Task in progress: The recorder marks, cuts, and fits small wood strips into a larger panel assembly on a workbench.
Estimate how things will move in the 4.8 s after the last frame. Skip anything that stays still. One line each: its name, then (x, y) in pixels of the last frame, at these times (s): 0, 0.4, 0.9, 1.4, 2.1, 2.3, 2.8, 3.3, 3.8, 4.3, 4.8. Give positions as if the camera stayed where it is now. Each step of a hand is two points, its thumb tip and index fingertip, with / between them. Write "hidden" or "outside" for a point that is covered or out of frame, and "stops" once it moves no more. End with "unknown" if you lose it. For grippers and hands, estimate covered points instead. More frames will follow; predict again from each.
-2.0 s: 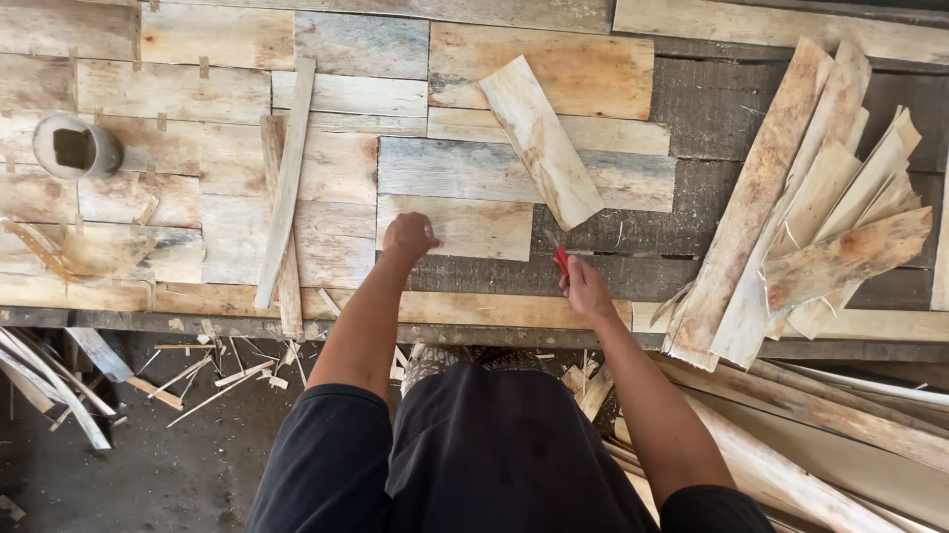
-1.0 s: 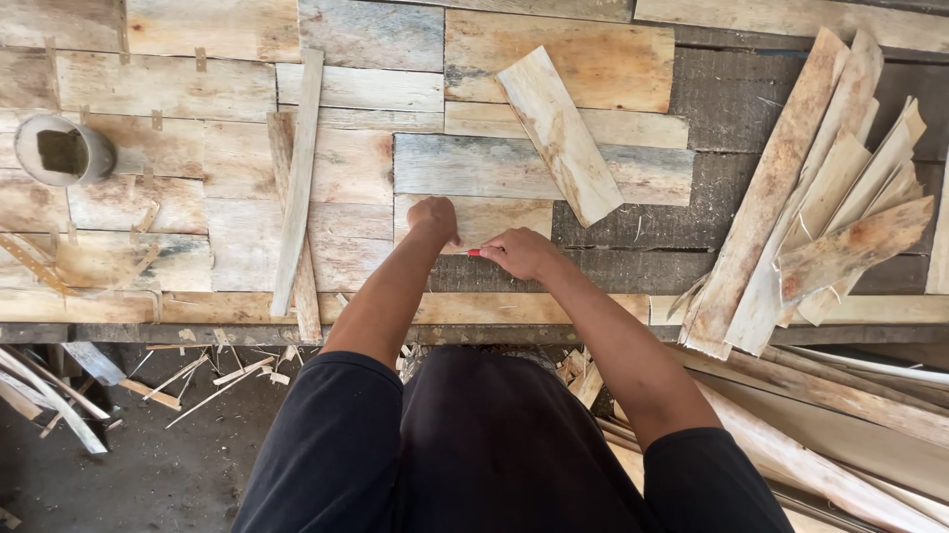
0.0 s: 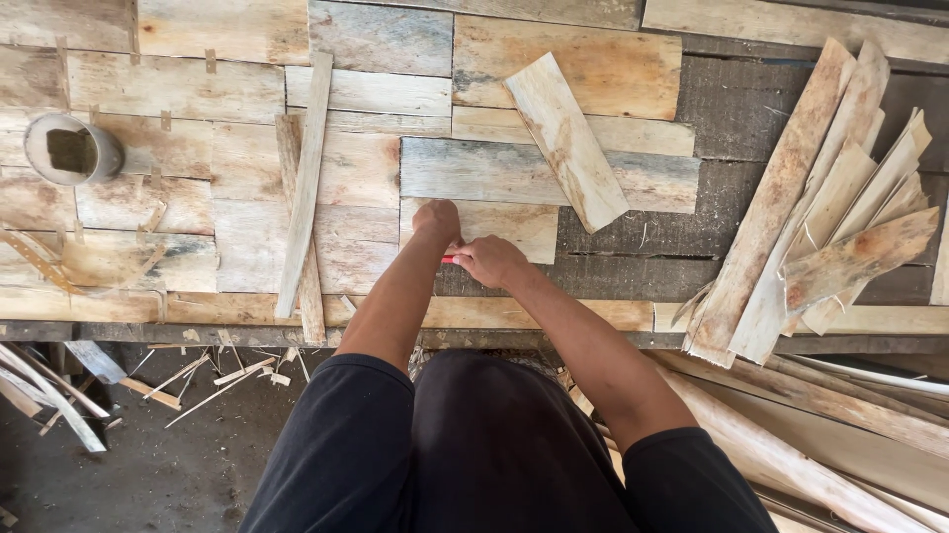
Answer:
red utility knife: (449, 259) (451, 257) (455, 255) (457, 255) (465, 258) (469, 257) (473, 258) (483, 258) stops
right hand: (459, 258)/(452, 259) (463, 253)/(458, 257) (468, 253)/(464, 255) (467, 253)/(468, 259) (475, 256)/(483, 266) (476, 256)/(489, 269) (482, 259)/(491, 267) (492, 259)/(506, 269) (490, 257)/(498, 260) (487, 262)/(496, 271) (495, 262)/(499, 265)

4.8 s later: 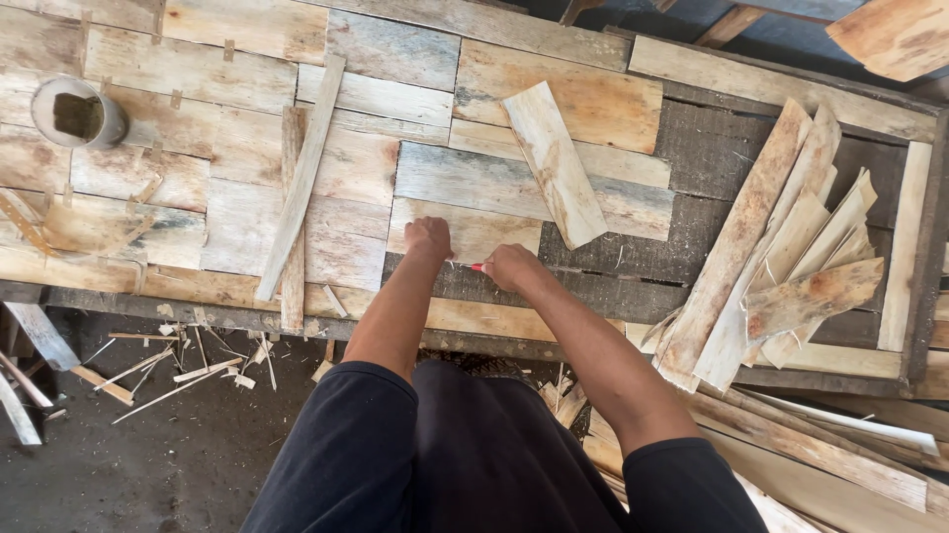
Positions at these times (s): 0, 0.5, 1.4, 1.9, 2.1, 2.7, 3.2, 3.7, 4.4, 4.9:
red utility knife: (477, 266) (483, 266) (494, 269) (503, 270) (507, 271) (516, 272) (522, 274) (530, 275) (539, 276) (550, 277)
right hand: (485, 268)/(488, 273) (490, 269)/(491, 270) (500, 272)/(503, 276) (510, 273)/(516, 280) (516, 273)/(521, 282) (524, 274)/(528, 281) (528, 275)/(537, 281) (536, 275)/(539, 278) (544, 276)/(553, 284) (556, 276)/(562, 281)

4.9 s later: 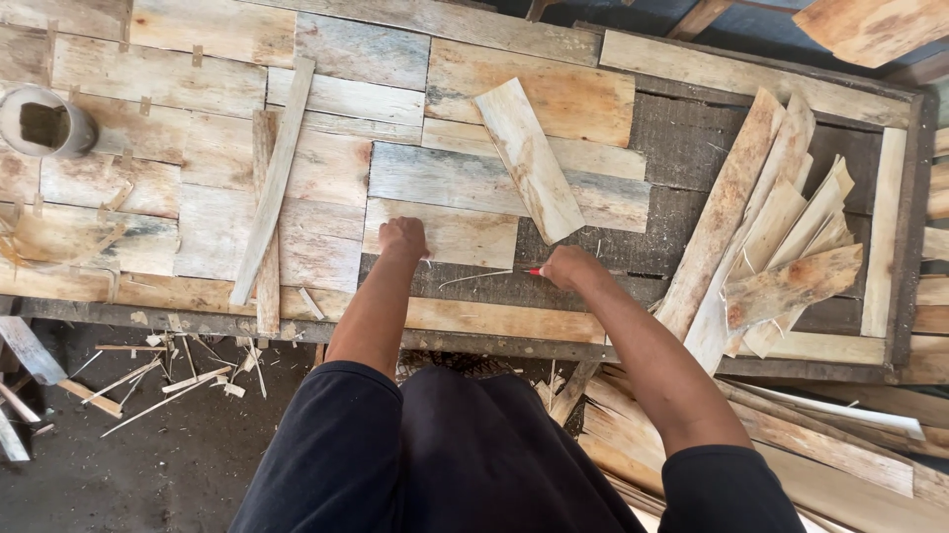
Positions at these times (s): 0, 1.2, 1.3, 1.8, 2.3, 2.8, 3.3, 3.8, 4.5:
red utility knife: (535, 272) (511, 280) (522, 283) (531, 301) (576, 223) (572, 219) (568, 218) (562, 221) (575, 265)
pale rectangular veneer strip: (529, 161) (529, 161) (529, 161) (529, 161) (527, 161) (532, 164) (532, 164) (531, 165) (527, 185)
thin wood sliver: (474, 275) (475, 275) (488, 275) (469, 348) stops
left hand: (432, 259)/(412, 240) (411, 278)/(418, 274) (412, 278)/(418, 274) (422, 274)/(424, 261) (429, 279)/(423, 254) (435, 281)/(425, 255) (435, 284)/(424, 256) (434, 285)/(423, 255) (457, 256)/(438, 248)
right hand: (541, 272)/(547, 276) (512, 288)/(516, 280) (520, 288)/(525, 285) (520, 306)/(521, 302) (553, 231)/(589, 215) (550, 234)/(586, 217) (550, 231)/(587, 219) (542, 233)/(586, 214) (562, 259)/(571, 259)

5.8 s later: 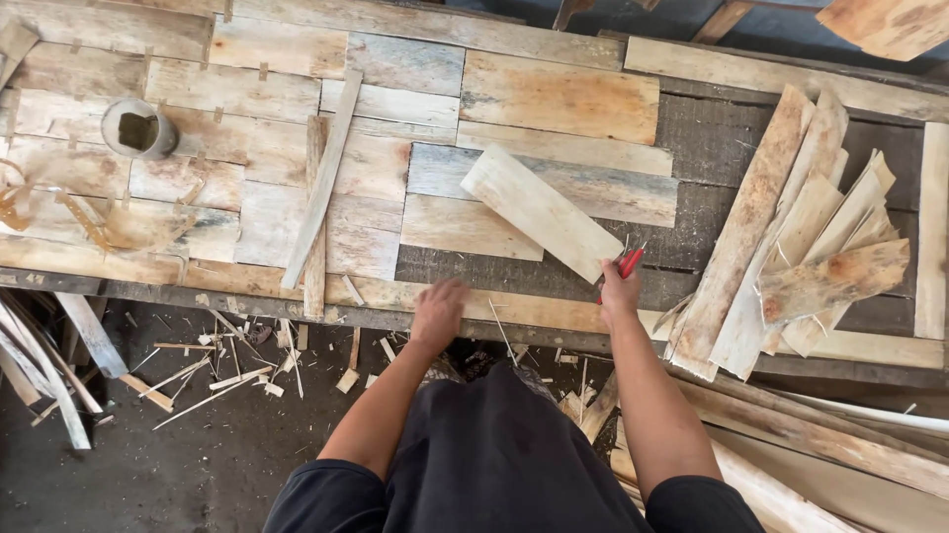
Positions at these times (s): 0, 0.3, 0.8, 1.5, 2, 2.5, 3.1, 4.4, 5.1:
red utility knife: (630, 262) (608, 268) (584, 265) (580, 259) (579, 258) (579, 260) (571, 260) (431, 246) (426, 245)
pale rectangular veneer strip: (543, 213) (513, 239) (487, 259) (485, 258) (485, 259) (484, 260) (481, 259) stops
left hand: (461, 305)/(467, 282) (501, 337)/(505, 321) (456, 306)/(452, 271) stops
right hand: (605, 259)/(610, 260) (584, 269)/(588, 270) (562, 270)/(567, 268) (559, 266)/(569, 259) (558, 268)/(568, 261) (559, 269)/(570, 262) (553, 267)/(568, 261) (438, 255)/(432, 239) (435, 253)/(427, 236)

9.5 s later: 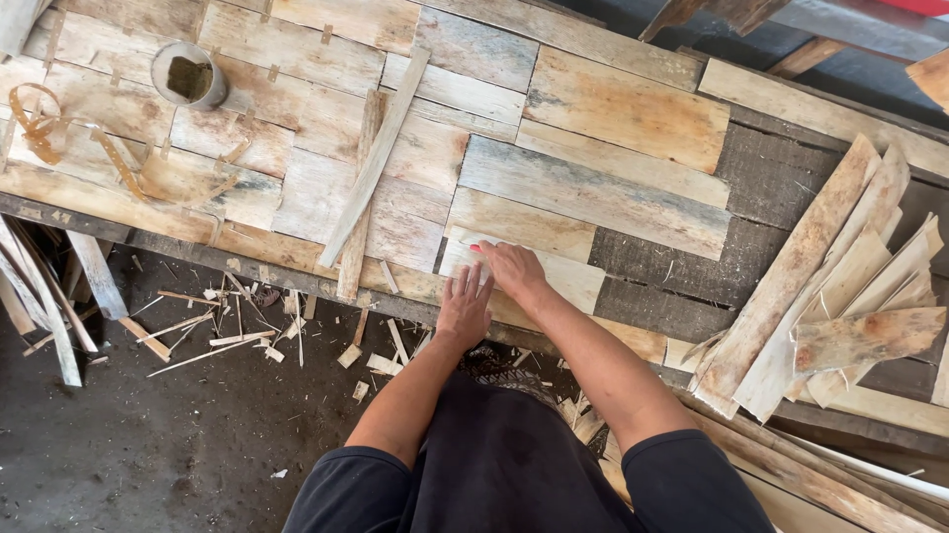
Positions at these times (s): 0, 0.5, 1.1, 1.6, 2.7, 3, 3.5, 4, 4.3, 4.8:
red utility knife: (476, 247) (486, 252) (509, 240) (569, 212) (576, 185) stops
pale rectangular veneer strip: (522, 271) (521, 273) (522, 271) (530, 239) (542, 230) stops
left hand: (489, 314)/(489, 272) (489, 315)/(491, 274) (487, 316)/(489, 275) (487, 321)/(480, 288) (543, 236)/(550, 199) stops
right hand: (494, 256)/(487, 247) (496, 263)/(491, 245) (509, 249)/(519, 243) (551, 220)/(554, 226) (565, 198)/(588, 170) (563, 195)/(586, 170) (563, 194)/(585, 167) (560, 196)/(581, 169) (556, 200)/(578, 171) (554, 202)/(578, 173)

